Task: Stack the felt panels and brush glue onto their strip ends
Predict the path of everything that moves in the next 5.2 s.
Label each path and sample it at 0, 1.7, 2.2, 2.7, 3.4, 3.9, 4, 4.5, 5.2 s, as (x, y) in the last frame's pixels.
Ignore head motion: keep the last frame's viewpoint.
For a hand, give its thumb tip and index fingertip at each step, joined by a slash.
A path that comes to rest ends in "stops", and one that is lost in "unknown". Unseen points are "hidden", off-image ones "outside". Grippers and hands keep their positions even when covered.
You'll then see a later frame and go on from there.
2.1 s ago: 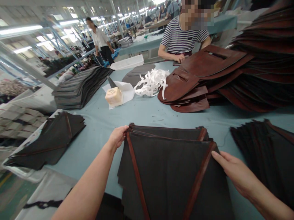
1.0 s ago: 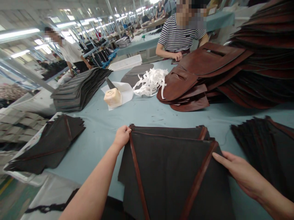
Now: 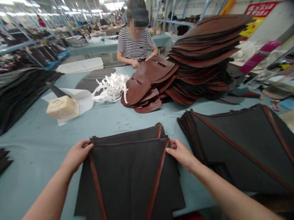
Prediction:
bunch of black felt panels with brown strips: (130, 180) (153, 127) stops
left hand: (97, 143)/(96, 142) outside outside outside unknown

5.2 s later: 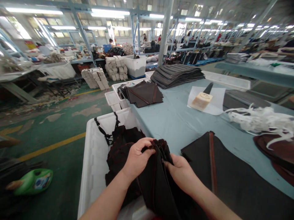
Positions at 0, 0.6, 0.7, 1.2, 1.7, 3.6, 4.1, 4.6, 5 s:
bunch of black felt panels with brown strips: (156, 180) (160, 184) (159, 184) (157, 181) (159, 187) (208, 180) (247, 206) (245, 202) (246, 199)
left hand: (154, 151)/(152, 152) (158, 154)/(162, 149) (158, 153)/(162, 147) (160, 156)/(163, 147) (160, 161)/(163, 155) (149, 138)/(151, 136) (211, 143)/(210, 139) (211, 136)/(211, 137) (212, 136)/(214, 137)
right hand: (159, 162)/(159, 165) (164, 168)/(162, 174) (164, 168)/(161, 172) (166, 166)/(164, 172) (168, 178)/(163, 182) unknown

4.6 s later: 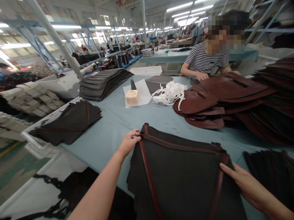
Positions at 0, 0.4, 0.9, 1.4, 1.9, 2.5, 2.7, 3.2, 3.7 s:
left hand: (140, 138)/(141, 139) (141, 138)/(142, 138) (142, 135)/(142, 136) (142, 140)/(139, 138) (142, 136)/(142, 138) (147, 140)/(146, 137) (148, 145)/(146, 134) (145, 142)/(145, 134) (151, 153)/(150, 144)
right hand: (219, 163)/(215, 159) (219, 163)/(215, 157) (220, 163)/(215, 157) (220, 165)/(214, 158) (221, 165)/(214, 158) (221, 164)/(216, 157) (221, 164)/(216, 157) (222, 164)/(215, 156) (225, 161)/(218, 157)

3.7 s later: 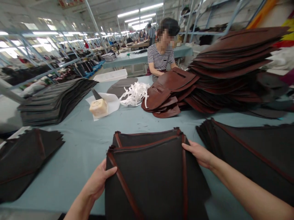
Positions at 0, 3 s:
bunch of black felt panels with brown strips: (152, 182) outside
left hand: (119, 167)/(120, 156) (242, 130)/(234, 129)
right hand: (182, 144)/(178, 142) outside

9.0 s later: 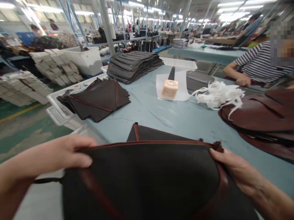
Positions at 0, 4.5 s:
bunch of black felt panels with brown strips: (152, 183) (155, 166)
left hand: (110, 150)/(110, 143) (113, 202)/(111, 197)
right hand: (204, 152)/(193, 146) outside

